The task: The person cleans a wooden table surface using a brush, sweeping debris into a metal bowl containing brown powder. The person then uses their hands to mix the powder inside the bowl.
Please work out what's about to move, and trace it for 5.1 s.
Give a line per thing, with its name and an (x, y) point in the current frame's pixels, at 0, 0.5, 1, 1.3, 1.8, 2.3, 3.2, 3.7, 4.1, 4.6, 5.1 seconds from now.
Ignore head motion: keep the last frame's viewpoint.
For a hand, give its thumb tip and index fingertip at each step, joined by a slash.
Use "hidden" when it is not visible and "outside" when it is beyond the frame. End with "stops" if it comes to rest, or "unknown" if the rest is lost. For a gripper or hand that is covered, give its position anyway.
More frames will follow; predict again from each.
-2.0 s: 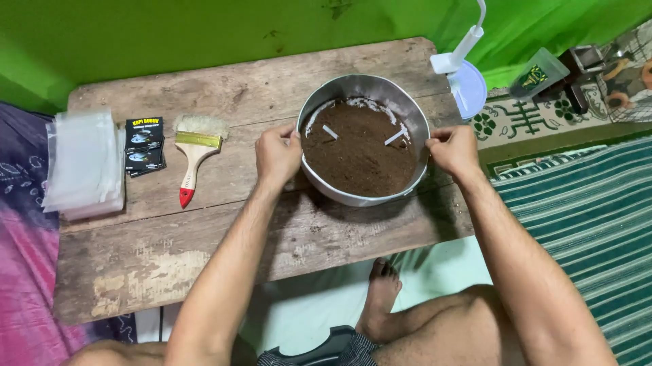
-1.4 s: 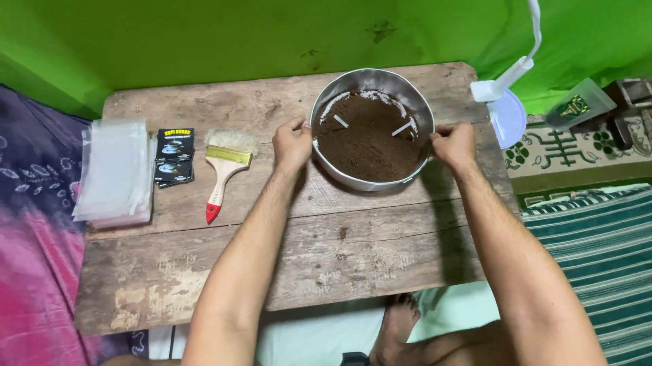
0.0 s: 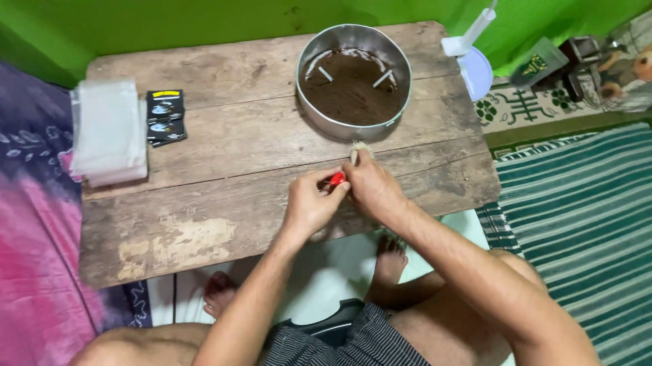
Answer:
paintbrush with red-tipped wooden handle: (349, 168) (423, 133) (452, 144) (362, 172) (414, 165) (442, 171) (369, 170) (351, 191) (364, 165) (367, 160) (324, 169)
left hand: (344, 189)/(339, 170) (300, 215)/(304, 201) (282, 215)/(287, 203) (283, 215)/(287, 201) (278, 222)/(280, 211) (281, 224)/(284, 212) (277, 226)/(277, 214) (315, 226)/(311, 218) (271, 201)/(272, 192) (294, 195)/(296, 184) (328, 185)/(326, 184)
right hand: (352, 184)/(348, 174) (418, 144)/(417, 137) (445, 162)/(450, 151) (358, 187)/(357, 183) (404, 176)/(404, 169) (431, 185)/(440, 178) (367, 162)/(376, 161) (351, 196)/(356, 189) (365, 176)/(368, 170) (367, 170)/(368, 165) (333, 172)/(328, 165)

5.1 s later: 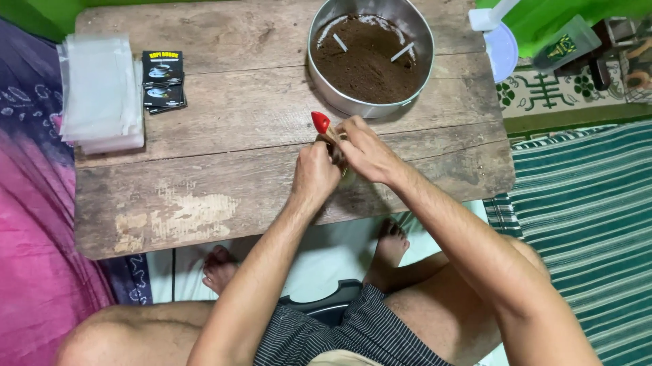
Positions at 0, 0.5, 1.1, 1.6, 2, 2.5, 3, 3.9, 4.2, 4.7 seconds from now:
paintbrush with red-tipped wooden handle: (335, 145) (350, 173) (352, 166) (333, 164) (385, 185) (321, 169) (326, 176) (301, 194) (254, 151) (219, 166)
left hand: (335, 161)/(333, 159) (350, 183)/(338, 181) (353, 173)/(344, 172) (331, 172)/(323, 166) (384, 193)/(374, 191) (310, 177)/(309, 172) (325, 188)/(318, 179) (298, 207)/(291, 199) (251, 167)/(244, 156) (210, 175)/(209, 167)
right hand: (342, 148)/(337, 139) (416, 137)/(402, 117) (441, 120)/(428, 100) (442, 120)/(432, 100) (442, 120)/(431, 98) (439, 119)/(428, 97) (424, 119)/(411, 96) (409, 116)/(397, 94) (401, 119)/(389, 97) (401, 121)/(389, 100)

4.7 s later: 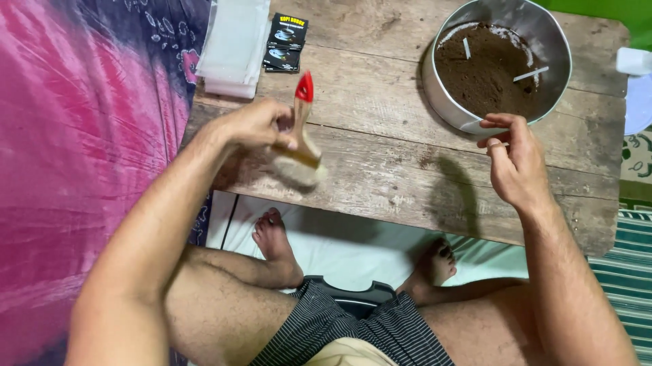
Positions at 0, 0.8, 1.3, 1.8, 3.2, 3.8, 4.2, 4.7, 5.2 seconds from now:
paintbrush with red-tipped wooden handle: (300, 137) (294, 117) (331, 128) (286, 122) (311, 111) (373, 77) (381, 76) (402, 120) (430, 143)
left hand: (290, 144)/(290, 136) (286, 126)/(285, 115) (318, 137)/(326, 125) (209, 69)/(213, 56) (167, 45)/(152, 26) (274, 96)/(275, 88) (276, 99)/(278, 90) (288, 105)/(291, 95) (292, 115)/(297, 104)
right hand: (496, 144)/(490, 120) (499, 155)/(494, 131) (352, 136)/(365, 93) (283, 114)/(289, 113) (311, 104)/(319, 103) (379, 66)/(386, 65) (379, 71)/(384, 62) (407, 119)/(407, 110) (440, 146)/(434, 136)

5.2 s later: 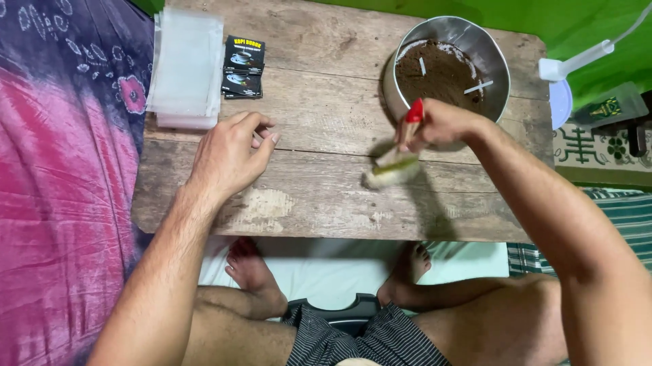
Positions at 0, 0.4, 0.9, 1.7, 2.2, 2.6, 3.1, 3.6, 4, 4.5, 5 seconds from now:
paintbrush with red-tipped wooden handle: (400, 151) (412, 154) (403, 137) (370, 72) (367, 55) (351, 59) (326, 53) (344, 64) (319, 140) (312, 177) (291, 202)
left hand: (266, 141)/(269, 128) (269, 140)/(265, 130) (268, 141)/(266, 131) (272, 143)/(268, 132) (272, 143)/(269, 134) (271, 136)/(269, 127) (274, 139)/(276, 131) (262, 130)/(268, 126) (247, 122)/(249, 120) (244, 120)/(247, 118) (242, 118)/(245, 116)
right hand: (410, 153)/(403, 145) (422, 156)/(411, 148) (417, 135)/(405, 127) (373, 75)/(372, 64) (370, 49)/(374, 41) (358, 47)/(360, 42) (326, 40)/(328, 37) (344, 52)/(346, 53) (326, 136)/(327, 130) (319, 174)/(318, 166) (297, 202)/(294, 195)

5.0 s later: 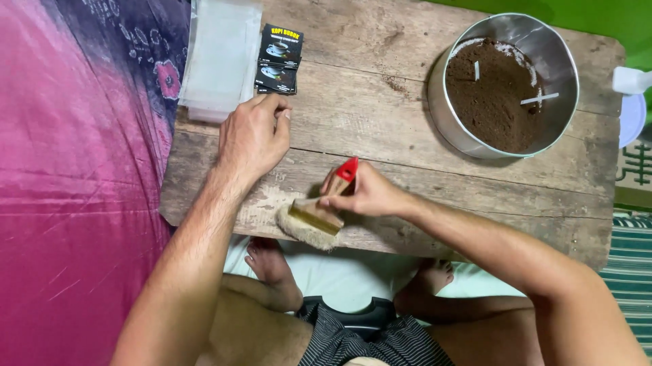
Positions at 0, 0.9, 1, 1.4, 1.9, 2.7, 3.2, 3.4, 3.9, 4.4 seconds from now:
paintbrush with red-tipped wooden handle: (323, 206) (379, 160) (362, 210) (411, 201) (434, 192) (411, 76) (389, 96) (396, 63) (396, 67) (408, 141)
left hand: (284, 115)/(286, 113) (284, 123)/(286, 118) (288, 123)/(290, 119) (301, 129)/(302, 127) (307, 135)/(309, 130) (311, 134)/(311, 130) (309, 134)/(310, 130) (303, 135)/(305, 129) (303, 134)/(307, 131) (368, 147)/(367, 101)
right hand: (329, 207)/(327, 200) (391, 151)/(394, 141) (373, 207)/(374, 198) (423, 200)/(427, 198) (445, 197)/(444, 190) (416, 73)/(415, 63) (398, 87)/(398, 85) (403, 55)/(404, 45) (402, 58)/(406, 57) (414, 146)/(419, 129)

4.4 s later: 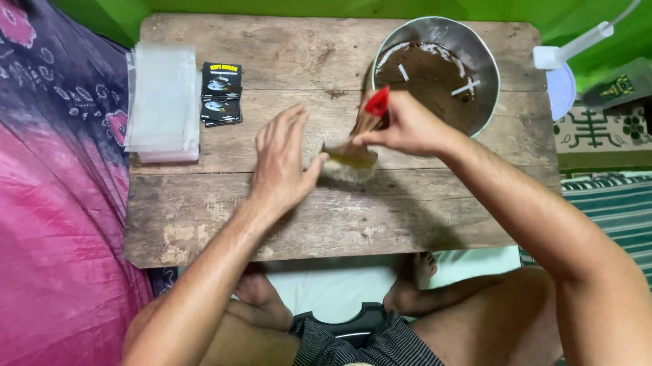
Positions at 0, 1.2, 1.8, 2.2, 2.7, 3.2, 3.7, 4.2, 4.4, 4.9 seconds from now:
paintbrush with red-tipped wooden handle: (356, 143) (381, 171) (377, 164) (322, 101) (276, 87) (349, 142) (322, 112) (327, 127) (307, 81) (306, 70)
left hand: (320, 156)/(308, 114) (381, 179)/(372, 171) (375, 173)/(366, 162) (323, 115)/(308, 103) (280, 97)/(265, 95) (356, 152)/(343, 145) (325, 126)/(314, 116) (320, 136)/(317, 127) (299, 93)/(294, 82) (299, 84)/(294, 73)
right hand: (362, 147)/(363, 131) (491, 162)/(495, 151) (490, 164)/(493, 153) (489, 164)/(491, 153) (485, 164)/(488, 153) (482, 164)/(485, 152) (485, 167)/(487, 155) (471, 165)/(472, 153) (463, 159)/(465, 148) (453, 155)/(454, 144)

